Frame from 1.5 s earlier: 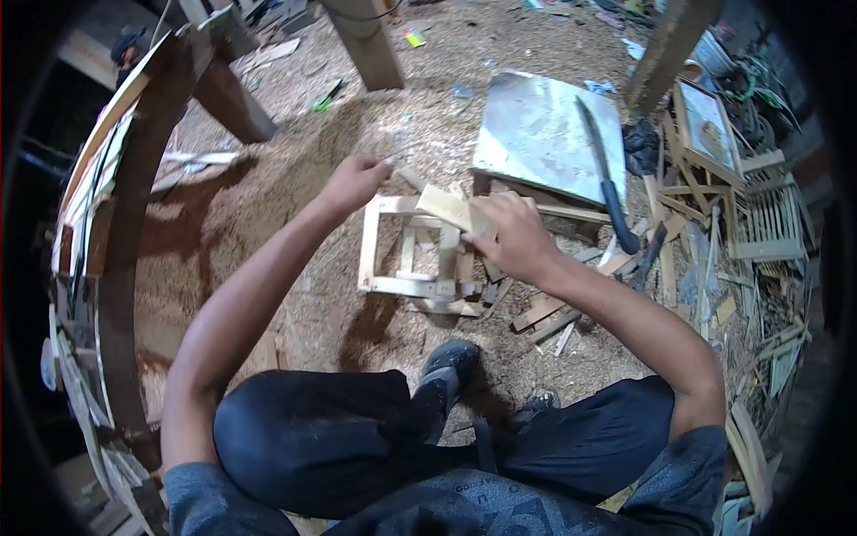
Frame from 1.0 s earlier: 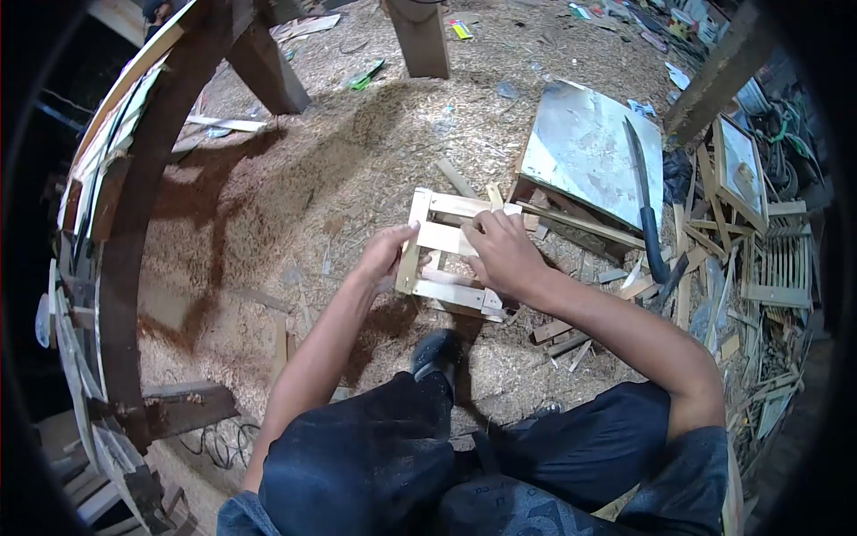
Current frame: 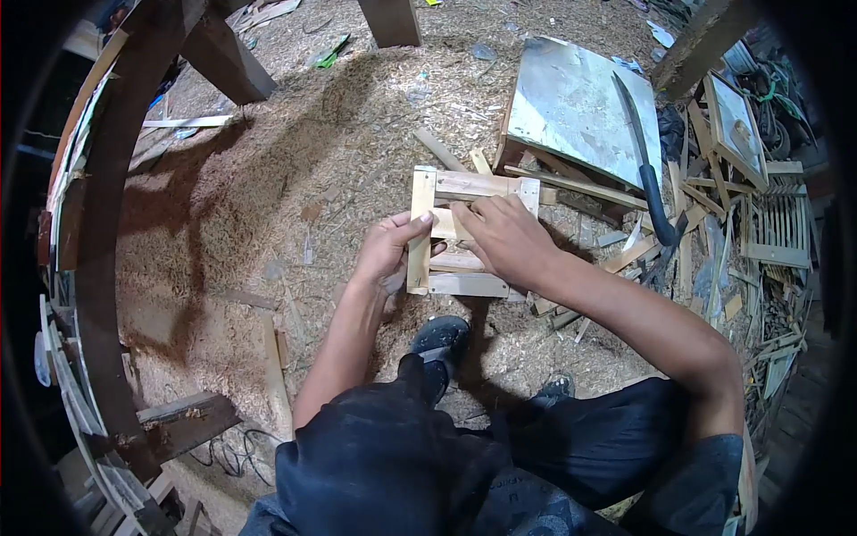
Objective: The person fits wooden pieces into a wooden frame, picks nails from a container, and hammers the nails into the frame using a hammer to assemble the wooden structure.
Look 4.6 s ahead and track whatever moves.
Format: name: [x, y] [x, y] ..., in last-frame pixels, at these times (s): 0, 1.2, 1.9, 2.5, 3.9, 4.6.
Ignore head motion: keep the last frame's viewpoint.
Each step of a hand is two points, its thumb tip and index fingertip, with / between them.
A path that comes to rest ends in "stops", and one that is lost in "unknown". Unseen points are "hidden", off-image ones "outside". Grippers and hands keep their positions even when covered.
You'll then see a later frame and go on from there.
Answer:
wooden box frame: [469, 234] [470, 234] [464, 228] [611, 64] [641, 75] [628, 77]
short wooden slat: [455, 225] [461, 233] [473, 216] [717, 82] [631, 111] [616, 122]
left hand: [429, 214]/[439, 216] [447, 225]/[443, 219] [425, 205]/[436, 212] outside/[593, 2] [647, 102]/[630, 86] [629, 104]/[627, 87]
right hand: [472, 244]/[459, 207] [457, 252]/[460, 208] [455, 237]/[468, 187] [747, 57]/[719, 51] [617, 102]/[633, 96] [603, 138]/[623, 111]

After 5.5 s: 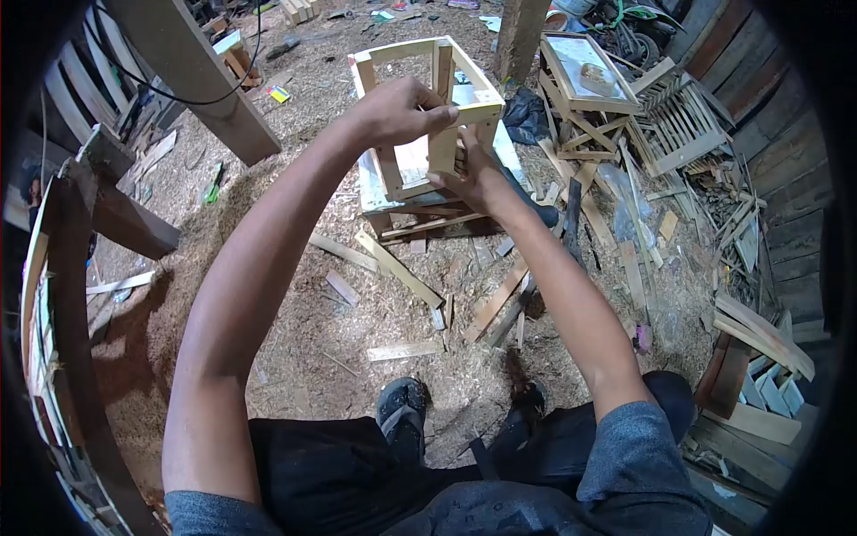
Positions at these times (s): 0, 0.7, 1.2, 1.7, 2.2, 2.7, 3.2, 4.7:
wooden box frame: [426, 118] [427, 118] [426, 119] [426, 121] [425, 120] [427, 119] [422, 121] [409, 98]
short wooden slat: [442, 149] [440, 150] [442, 158] [441, 159] [440, 159] [440, 158] [430, 156] [412, 81]
left hand: [458, 115]/[434, 127] [448, 137]/[433, 127] [440, 148]/[430, 124] [437, 149]/[428, 127] [437, 149]/[425, 127] [445, 142]/[434, 122] [432, 134]/[421, 118] [389, 102]/[383, 100]
right hand: [436, 169]/[449, 131] [431, 169]/[437, 139] [432, 182]/[455, 142] [427, 178]/[455, 144] [427, 180]/[454, 145] [426, 171]/[452, 138] [446, 171]/[461, 145] [407, 98]/[439, 96]

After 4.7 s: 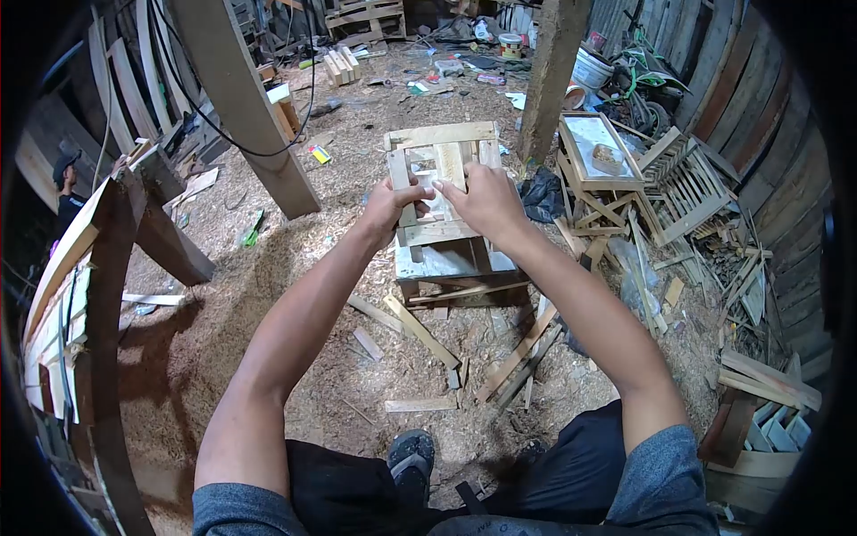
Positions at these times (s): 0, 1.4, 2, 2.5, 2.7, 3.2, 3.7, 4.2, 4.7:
short wooden slat: [450, 172] [449, 174] [453, 175] [451, 177] [456, 177] [454, 186] stops
left hand: [430, 187]/[424, 184] [403, 151]/[415, 179] [448, 180]/[434, 160] [443, 173]/[434, 172] [436, 147]/[431, 118] [457, 155]/[454, 143] [464, 166]/[455, 156] [459, 162]/[456, 150] [458, 166]/[456, 149]
right hand: [445, 187]/[470, 186] [449, 193]/[452, 174] [451, 194]/[450, 178] [442, 209]/[459, 174] [449, 198]/[480, 160] [457, 225]/[478, 186] [465, 225]/[482, 201] [456, 227]/[474, 204] [456, 225]/[480, 191]

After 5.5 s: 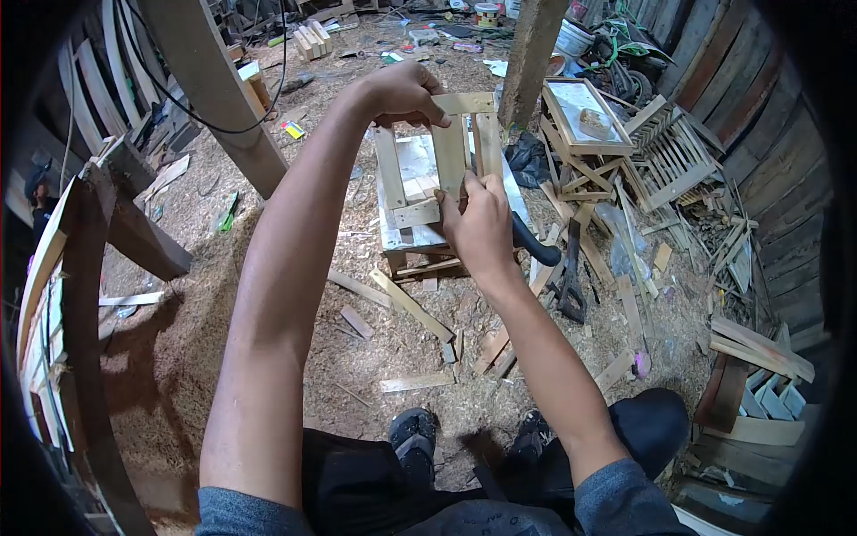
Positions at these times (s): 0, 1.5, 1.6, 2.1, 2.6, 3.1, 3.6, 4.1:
wooden box frame: [437, 158] [438, 160] [438, 159] [438, 159] [437, 155] [436, 151] [435, 144] [431, 140]
short wooden slat: [449, 153] [448, 150] [448, 152] [448, 151] [448, 147] [445, 142] [445, 137] [442, 133]
left hand: [448, 126]/[441, 114] [453, 117]/[442, 113] [455, 121]/[443, 113] [450, 123]/[439, 112] [450, 120]/[438, 112] [453, 103]/[433, 108] [450, 97]/[428, 104] [446, 93]/[428, 100]
right hand: [448, 196]/[463, 187] [440, 182]/[464, 178] [440, 182]/[464, 176] [448, 193]/[464, 190] [452, 185]/[463, 182] [448, 185]/[463, 180] [442, 175]/[458, 172] [451, 171]/[458, 173]

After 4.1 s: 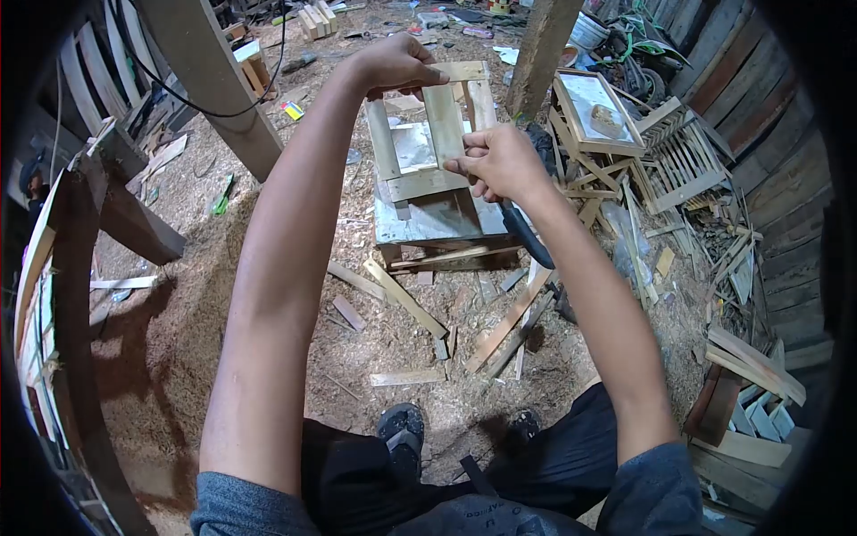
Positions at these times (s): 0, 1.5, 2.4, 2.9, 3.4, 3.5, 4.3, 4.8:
wooden box frame: [431, 131] [449, 155] [441, 156] stops
short wooden slat: [443, 125] [461, 189] [456, 188] [432, 120] stops
left hand: [450, 81]/[430, 87] [480, 132]/[457, 153] [457, 168]/[447, 149] [395, 131]/[404, 133] [366, 104]/[394, 110] [370, 103]/[399, 106] [384, 113]/[398, 123] [382, 111]/[400, 122]
right hand: [452, 166]/[459, 168] [451, 201]/[463, 185] [517, 194]/[524, 185] [503, 144]/[496, 152] [488, 105]/[487, 131] [475, 105]/[478, 129] [469, 110]/[480, 136] [469, 114]/[481, 138]

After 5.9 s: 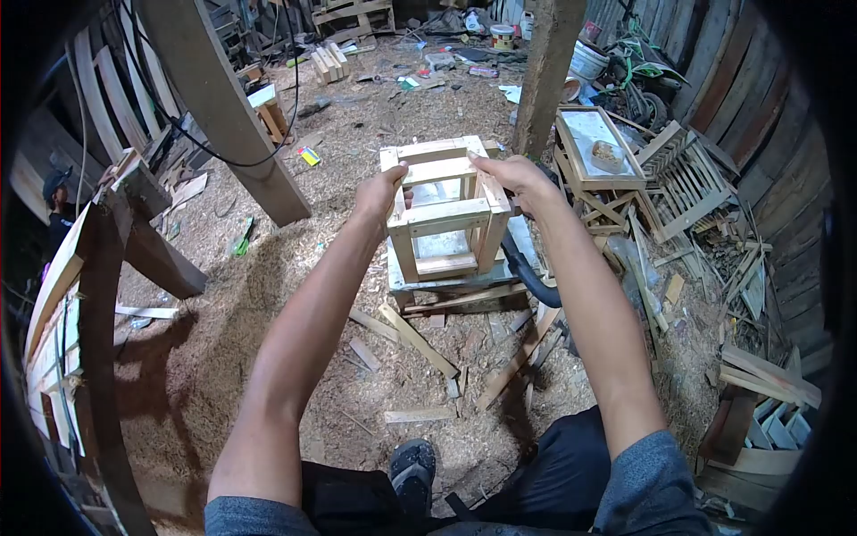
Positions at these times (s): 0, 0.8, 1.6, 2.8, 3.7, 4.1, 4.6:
hammer with wooden handle: [544, 356] [544, 356] [544, 375] [482, 129] [494, 148] [492, 152] [487, 142]
left hand: [405, 164]/[411, 178] [507, 225]/[505, 210] [526, 335]/[535, 352] [448, 186]/[441, 162] [451, 185]/[438, 165] stops
right hand: [472, 159]/[478, 177] [606, 221]/[610, 229] [543, 361]/[539, 365] [539, 207]/[536, 179] [542, 220]/[533, 186] [539, 224]/[532, 190] [530, 207]/[522, 177]

